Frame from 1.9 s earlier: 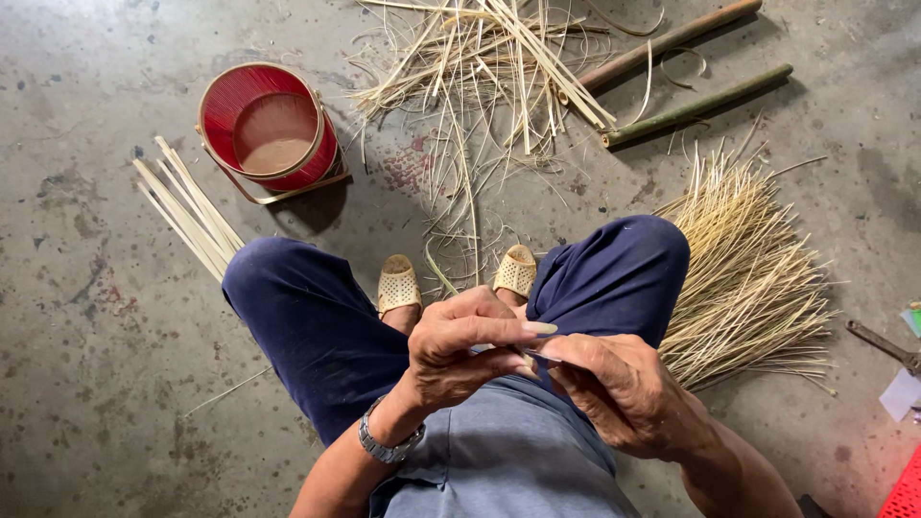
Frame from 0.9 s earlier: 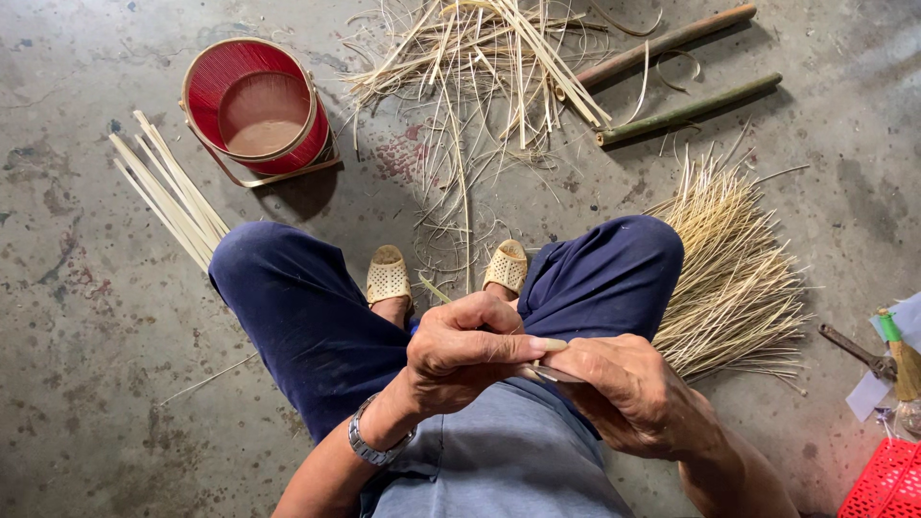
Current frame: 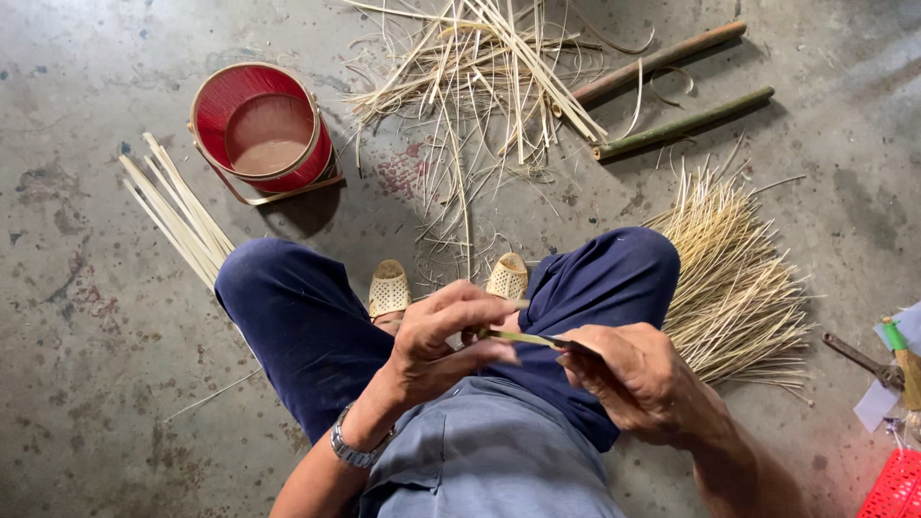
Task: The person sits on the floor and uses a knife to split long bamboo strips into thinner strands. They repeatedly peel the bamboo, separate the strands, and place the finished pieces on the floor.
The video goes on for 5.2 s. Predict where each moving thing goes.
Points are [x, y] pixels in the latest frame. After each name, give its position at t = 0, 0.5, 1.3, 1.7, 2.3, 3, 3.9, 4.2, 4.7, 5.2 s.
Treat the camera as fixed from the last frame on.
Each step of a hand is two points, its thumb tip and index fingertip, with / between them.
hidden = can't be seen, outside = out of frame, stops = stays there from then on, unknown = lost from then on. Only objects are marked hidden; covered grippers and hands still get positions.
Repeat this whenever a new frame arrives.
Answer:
knife with wooden handle: [583, 354] [583, 354] [606, 331] [595, 329] [624, 313] [551, 299] [636, 242] [625, 235] [606, 230] [532, 274]
long green-edged bamboo strip: [504, 337] [511, 342] [527, 314] [532, 319] [537, 303] [504, 261] [557, 296] [553, 225] [517, 213] [445, 173]
left hand: [514, 357]/[519, 312] [509, 344]/[506, 320] [524, 329]/[515, 305] [530, 332]/[525, 315] [524, 325]/[528, 314] [536, 234]/[530, 239] [742, 109]/[710, 109] [622, 146]/[611, 137] [526, 124]/[536, 124] [418, 33]/[428, 29]
right hand: [565, 365]/[560, 340] [565, 367]/[559, 344] [569, 325]/[567, 304] [545, 314]/[546, 317] [588, 292]/[582, 292] [513, 291]/[503, 278] [590, 198]/[586, 209] [572, 213]/[565, 202] [575, 185]/[559, 184] [489, 261]/[455, 255]

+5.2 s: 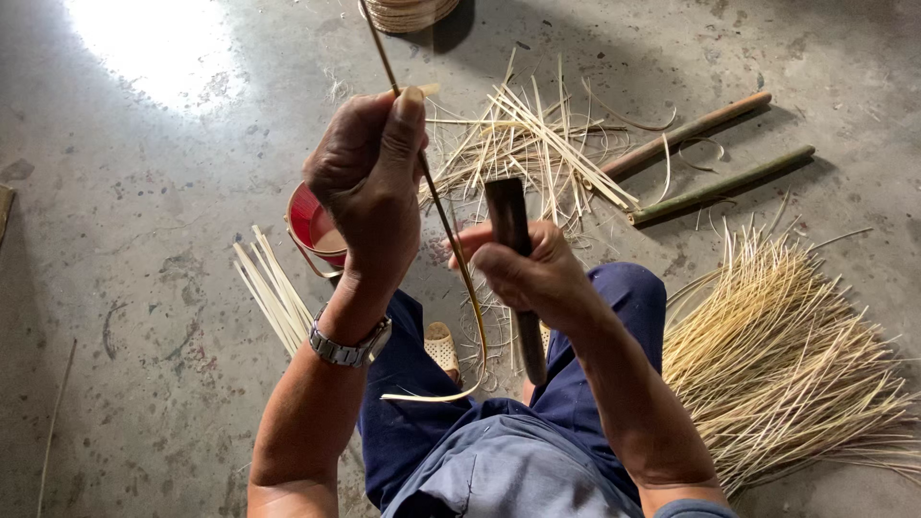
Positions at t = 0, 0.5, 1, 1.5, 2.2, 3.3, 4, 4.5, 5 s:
knife with wooden handle: [515, 266] [507, 258] [514, 246] [535, 245] [516, 259] [480, 323] [444, 324] [439, 309] [424, 305]
long green-edged bamboo strip: [429, 180] [439, 191] [457, 253] [449, 243] [385, 254] [349, 317] [385, 290] [398, 265] [389, 269]
left hand: [404, 107]/[413, 107] [435, 140]/[433, 114] [443, 223]/[437, 187] [439, 276]/[453, 272] [390, 276]/[413, 276] [329, 299]/[351, 290] [325, 273]/[331, 244] [408, 326]/[392, 301] [394, 324]/[383, 306]
right hand: [480, 255]/[459, 254] [470, 247]/[462, 245] [486, 222]/[478, 223] [492, 233]/[480, 232] [488, 232]/[478, 235] [439, 315]/[439, 321] [406, 340]/[408, 340] [404, 316]/[401, 321] [394, 314]/[395, 318]

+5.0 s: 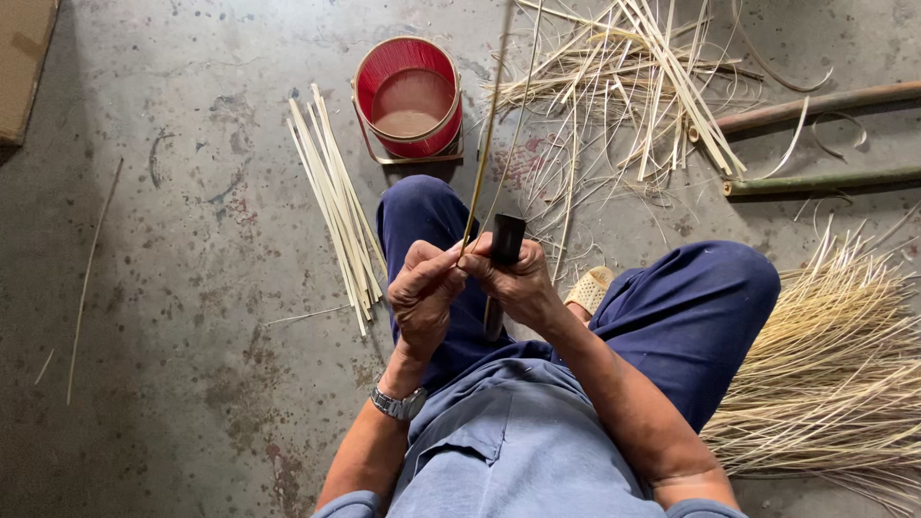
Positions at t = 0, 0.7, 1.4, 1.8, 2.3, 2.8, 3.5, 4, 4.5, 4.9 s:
knife with wooden handle: [502, 262] [535, 258] [617, 242] [665, 261] [695, 264] [699, 274] [918, 363] [784, 449] [643, 411] [690, 423]
long green-edged bamboo strip: [473, 209] [338, 222] [304, 200] [513, 210] [566, 237] [589, 236] [462, 257] [447, 221] [520, 243] [584, 282]
thin pale bamboo strand: hidden [524, 219] [608, 194] [675, 191] [762, 165] [754, 187] outside [802, 395] hidden hidden
left hand: [464, 274]/[458, 252] [349, 249]/[368, 244] [321, 223]/[326, 219] [509, 282]/[501, 240] [556, 316]/[560, 317] [560, 338]/[561, 344] [472, 239]/[484, 221] [434, 173]/[434, 155] [516, 218]/[523, 191] [596, 327]/[598, 296]
right hand: [466, 262]/[465, 266] [514, 222]/[511, 229] [615, 184]/[611, 195] [671, 195]/[667, 207] [678, 217]/[670, 216] [681, 224]/[678, 230] [893, 302]/[892, 307] [787, 401]/[792, 421] [614, 384]/[603, 371] [648, 391]/[637, 394]

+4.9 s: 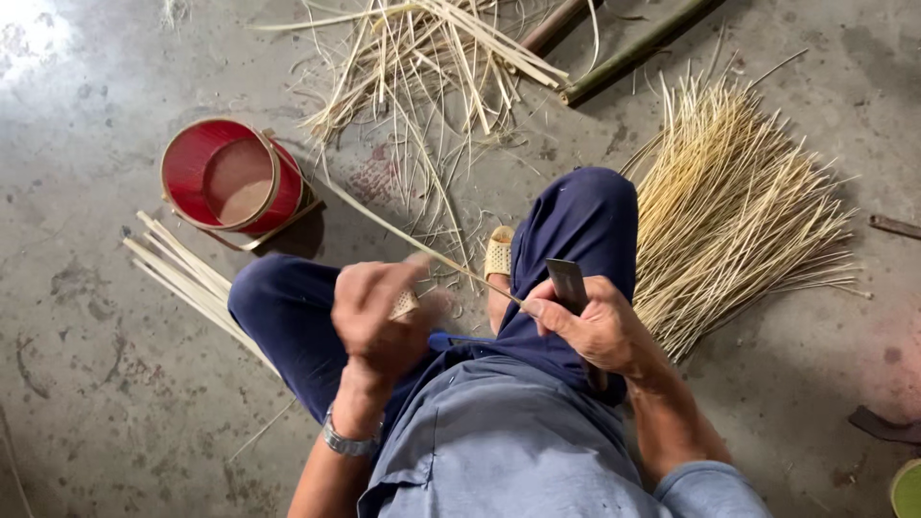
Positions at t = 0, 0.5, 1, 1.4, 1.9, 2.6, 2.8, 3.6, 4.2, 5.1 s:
knife with wooden handle: [577, 314] [594, 322] [559, 364] [548, 368] [543, 393] [531, 384] [528, 384] [532, 351] [538, 347] [553, 335]
long green-edged bamboo strip: [424, 249] [475, 316] [489, 343] [482, 346] [450, 350] [444, 357] [443, 357] [470, 343] [483, 337] [514, 330]
left hand: [442, 292]/[423, 265] [500, 330]/[500, 306] [504, 362]/[498, 332] [506, 370]/[502, 341] [499, 391]/[488, 367] [491, 393]/[481, 361] [491, 386]/[482, 361] [472, 352]/[463, 315] [463, 350]/[469, 316] [465, 339]/[466, 321]
right hand: [531, 309]/[526, 316] [580, 303]/[550, 300] [543, 371]/[520, 348] [544, 379]/[524, 363] [553, 402]/[529, 373] [539, 402]/[523, 384] [541, 402]/[525, 387] [522, 369]/[507, 352] [518, 363]/[507, 344] [534, 347]/[525, 335]

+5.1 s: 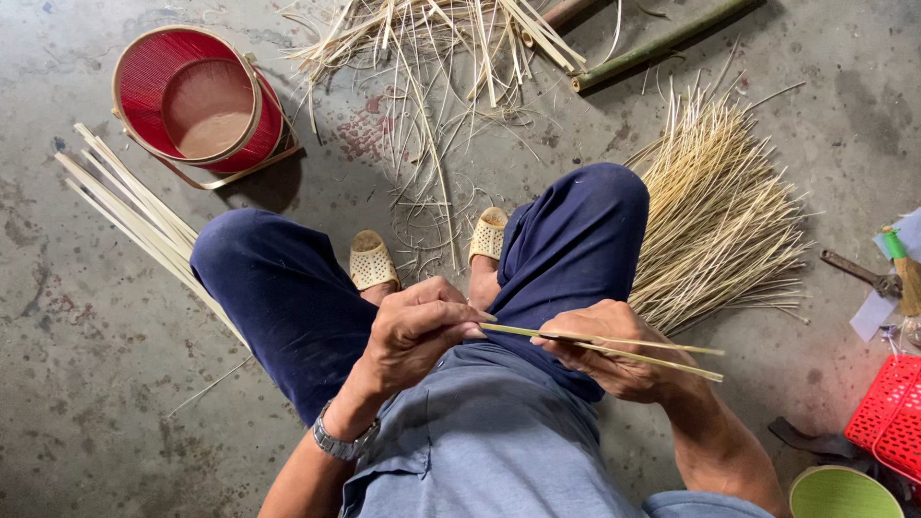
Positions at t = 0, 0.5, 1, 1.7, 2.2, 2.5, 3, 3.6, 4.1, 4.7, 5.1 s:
knife with wooden handle: [573, 344] [583, 339] [577, 337] [570, 317] [570, 303] [564, 292] [530, 299] [550, 287] [535, 294] [514, 303] [489, 329]
long green-edged bamboo strip: [532, 334] [566, 332] [580, 331] [592, 314] [622, 301] [634, 293] [618, 281] [624, 261] [643, 271] [652, 278] [561, 277]
left hand: [478, 335]/[483, 317] [482, 346]/[482, 286] [499, 333]/[506, 309] [483, 320]/[484, 299] [480, 330]/[482, 279] [463, 305]/[466, 286] [482, 313]/[488, 299] [460, 312]/[465, 300] [465, 310]/[476, 287] [472, 320]/[486, 295] [549, 295]/[559, 276]
right hand: [552, 353]/[542, 340] [556, 347]/[550, 338] [546, 339]/[555, 340] [544, 328]/[537, 321] [551, 316]/[534, 311] [549, 303]/[535, 306] [521, 312]/[514, 313] [534, 305]/[526, 313] [522, 311]/[513, 316] [507, 322]/[504, 327] [498, 345]/[510, 354]

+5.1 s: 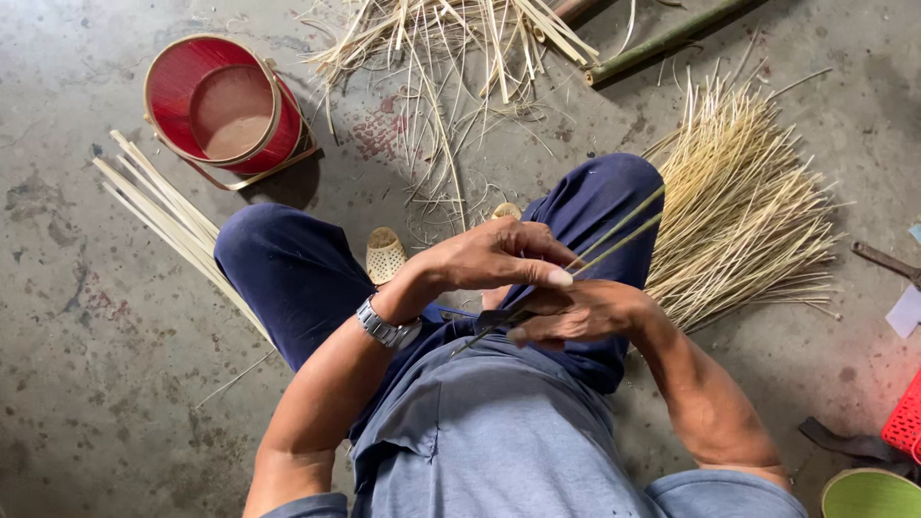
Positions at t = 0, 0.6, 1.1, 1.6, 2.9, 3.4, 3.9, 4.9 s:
knife with wooden handle: [504, 319] [526, 354] [556, 288] [562, 292] [663, 305] [666, 281] [541, 279] [561, 276]
long green-edged bamboo strip: [576, 268] [481, 197] [450, 146] [462, 165] [700, 239] hidden hidden hidden
left hand: [562, 284]/[574, 267] [493, 181]/[504, 177] [460, 164]/[467, 152] [453, 165]/[458, 153] unknown
right hand: [513, 336]/[525, 346] [520, 358]/[526, 363] [516, 275]/[511, 270] [522, 276]/[519, 273] [657, 265]/[655, 278] [681, 227]/[660, 223] [522, 246]/[507, 244] [531, 249]/[524, 253]

